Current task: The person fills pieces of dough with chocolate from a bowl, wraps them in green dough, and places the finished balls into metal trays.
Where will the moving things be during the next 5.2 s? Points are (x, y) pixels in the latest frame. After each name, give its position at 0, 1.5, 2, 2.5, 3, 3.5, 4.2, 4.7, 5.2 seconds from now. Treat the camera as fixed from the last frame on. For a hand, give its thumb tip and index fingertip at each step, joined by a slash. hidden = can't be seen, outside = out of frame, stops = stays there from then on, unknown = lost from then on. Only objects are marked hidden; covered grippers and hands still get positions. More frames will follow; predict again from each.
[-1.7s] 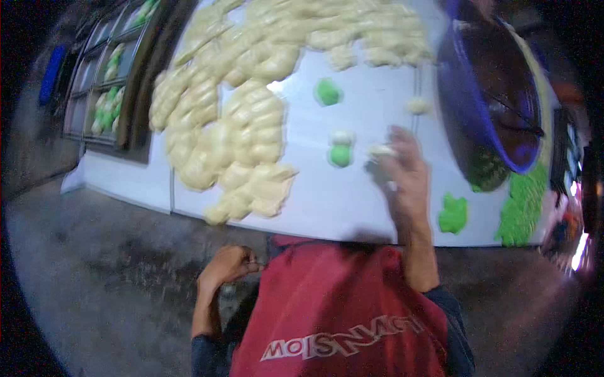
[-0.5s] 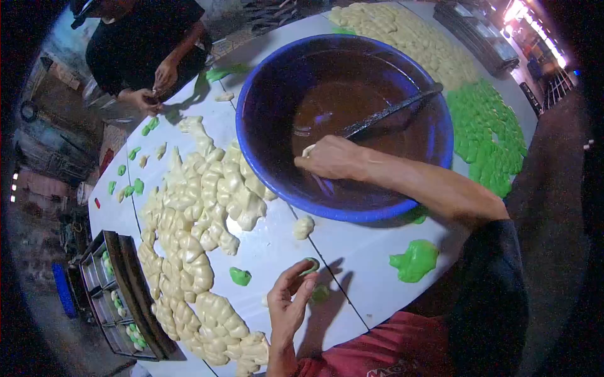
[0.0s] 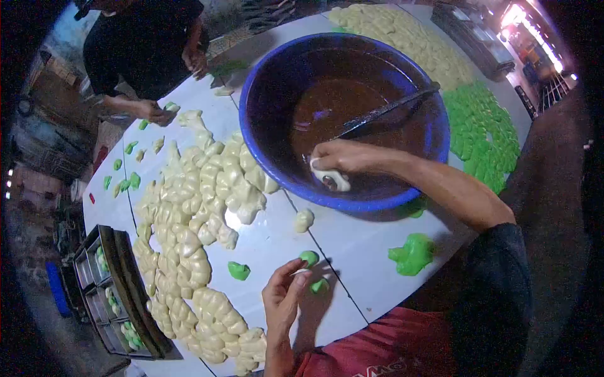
cream dough piece: (329, 176) (300, 232) (260, 277) (265, 302) (277, 311) (286, 326) (281, 318) stops
left hand: (301, 274)/(297, 260) (279, 247)/(299, 235) (259, 294)/(257, 277) (249, 305)/(256, 291) (276, 323)/(271, 306) (278, 334)/(267, 322) (281, 324)/(260, 314) (284, 327)/(255, 317) (235, 315)/(218, 303)
right hand: (312, 167)/(314, 169) (283, 206)/(276, 208) (272, 293)/(263, 278) (274, 316)/(260, 300) (273, 310)/(274, 298) (290, 333)/(291, 321) (270, 306)/(265, 297) (287, 272)/(282, 258) (228, 257)/(229, 239)

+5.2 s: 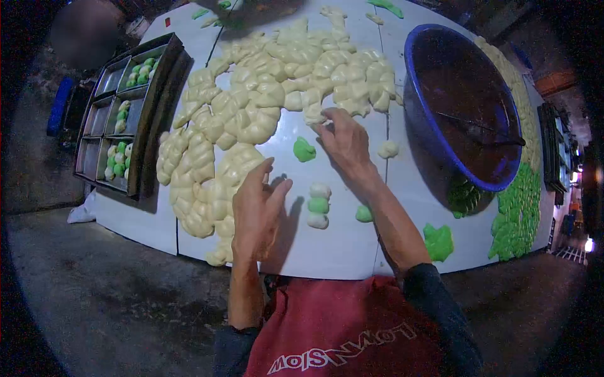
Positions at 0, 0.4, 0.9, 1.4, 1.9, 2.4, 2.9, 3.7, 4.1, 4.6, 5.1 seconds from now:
cream dough piece: (314, 115) (321, 107) (327, 97) (334, 121) (344, 142) (412, 168) (456, 115) (454, 145) (458, 157) (404, 157) (399, 192)
left hand: (288, 184)/(270, 164) (297, 128)/(292, 111) (314, 105)/(319, 87) (319, 112)/(319, 113) (342, 149)/(342, 134) (426, 175)/(393, 114) (414, 180)/(410, 156) (408, 177)/(406, 165) (442, 149)/(450, 154) (401, 166)/(396, 152) (400, 173)/(399, 171)
right hand: (316, 128)/(326, 116) (330, 104)/(326, 102) (325, 103)/(330, 95) (340, 118)/(338, 115) (342, 138)/(342, 132) (401, 175)/(407, 157) (456, 119)/(452, 112) (450, 126)/(445, 128) (473, 139)/(465, 133) (400, 179)/(405, 162) (405, 185)/(399, 174)

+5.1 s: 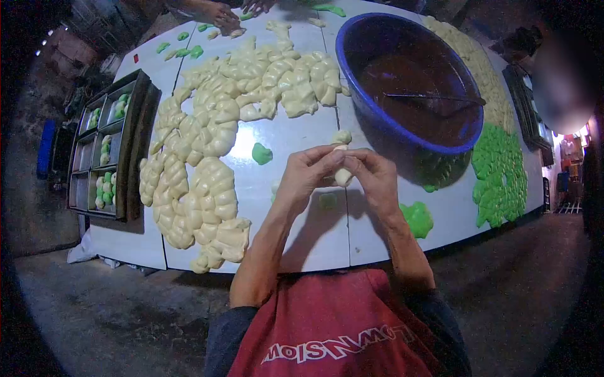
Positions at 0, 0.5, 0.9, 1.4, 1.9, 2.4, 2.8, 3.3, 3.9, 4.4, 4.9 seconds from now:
cream dough piece: (280, 214) (280, 214) (280, 214) (280, 214) (280, 214) (285, 215) (285, 214) (130, 262) (91, 215) (101, 182) (113, 153)
joined green and cream dough balls: (276, 193) (276, 193) (276, 193) (276, 193) (276, 193) (286, 201) (286, 203) (128, 251) (90, 206) (101, 172) (114, 142)
green dough ball: (327, 170) (327, 170) (327, 170) (327, 170) (324, 181) (327, 178) (322, 188) (193, 156) (115, 139) stops
green dough ball: (328, 201) (328, 201) (328, 201) (328, 201) (329, 201) (326, 201) (329, 203) (108, 152) (112, 156) stops
cream dough piece: (343, 170) (345, 164) (333, 180) (323, 189) (325, 190) (323, 191) (319, 197) (98, 151) (106, 147) stops
left hand: (338, 151)/(342, 152) (334, 167)/(337, 155) (340, 182)/(337, 170) (310, 188)/(294, 167) (335, 207)/(309, 177) (280, 212)/(285, 180) (286, 210)/(283, 196) (128, 268)/(128, 234) (90, 221)/(86, 183) (119, 149)/(130, 129) (103, 161)/(97, 153)
right hand: (345, 161)/(340, 153) (343, 170)/(351, 153) (339, 167)/(345, 168) (331, 188)/(335, 182) (329, 181)/(328, 178) (329, 209)/(322, 184) (327, 207)/(321, 193) (102, 160)/(105, 145) (97, 132)/(104, 115) (151, 121)/(161, 113) (110, 135)/(113, 129)

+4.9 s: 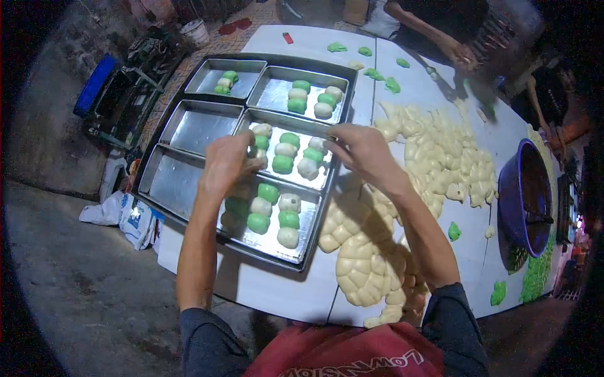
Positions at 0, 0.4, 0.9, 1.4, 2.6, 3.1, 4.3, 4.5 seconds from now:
left hand: (259, 164)/(249, 144) (245, 154)/(250, 142) (277, 189)/(271, 151) (437, 283)/(433, 261) (485, 208)/(489, 198) (485, 203)/(485, 196) (490, 217)/(499, 203) (498, 214)/(498, 209)
right hand: (329, 145)/(330, 137) (329, 152)/(327, 138) (478, 235)/(473, 233) (488, 259)/(485, 256) (491, 211)/(497, 203) (499, 206)/(495, 200) (492, 214)/(494, 204) (494, 216)/(491, 212)

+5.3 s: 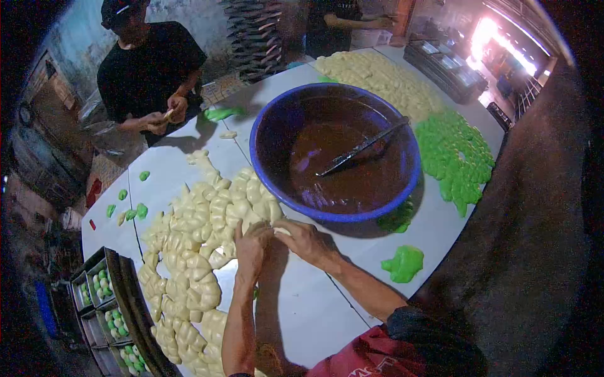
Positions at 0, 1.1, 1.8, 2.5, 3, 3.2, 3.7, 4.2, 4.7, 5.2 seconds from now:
cream dough piece: (280, 230) (293, 257) (342, 184) (336, 205) (318, 222) (303, 249) (289, 262) (289, 271) (299, 276) (293, 284)
left hand: (269, 236)/(273, 232) (282, 265)/(273, 252) (335, 272)/(328, 250) (312, 281)/(306, 266) (303, 240)/(318, 227) (285, 259)/(293, 250) (281, 265)/(279, 259) (276, 265)/(279, 257) (291, 281)/(294, 267) (289, 283)/(291, 278)
right hand: (279, 236)/(278, 226) (291, 256)/(295, 244) (335, 179)/(334, 179) (325, 207)/(327, 207) (314, 197)/(308, 199) (309, 246)/(303, 231) (290, 267)/(286, 257) (295, 285)/(286, 270) (295, 274)/(298, 265) (295, 276)/(294, 264)

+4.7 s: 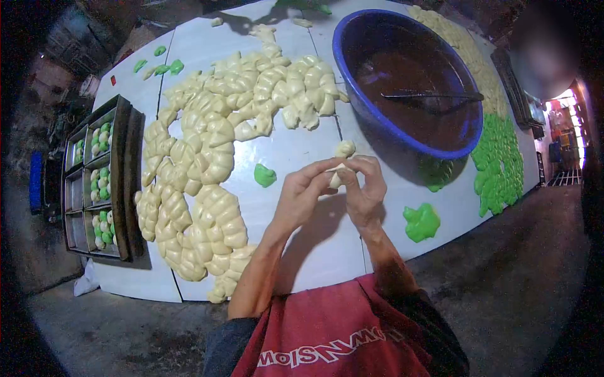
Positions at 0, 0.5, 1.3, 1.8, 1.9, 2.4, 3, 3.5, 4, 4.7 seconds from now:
cream dough piece: (338, 175) (324, 184) (326, 201) stops
green dough piece: hidden hidden hidden hidden hidden (485, 181) (469, 221) (394, 223) (335, 230) (331, 232)
left hand: (331, 175)/(338, 163) (325, 179)/(325, 175) (324, 215)/(328, 183) (369, 213)/(369, 197) (379, 219)/(381, 204) (407, 214)/(406, 203) (419, 221)/(412, 216) (388, 220)/(383, 205) (325, 230)/(323, 212) (297, 247)/(276, 240)
right hand: (340, 170)/(348, 161) (335, 173)/(337, 161) (393, 217)/(392, 211) (447, 213)/(450, 210) (454, 209)/(456, 207) (478, 179)/(485, 177) (463, 226)/(467, 219) (397, 245)/(411, 224) (345, 237)/(335, 220) (335, 231)/(325, 219)

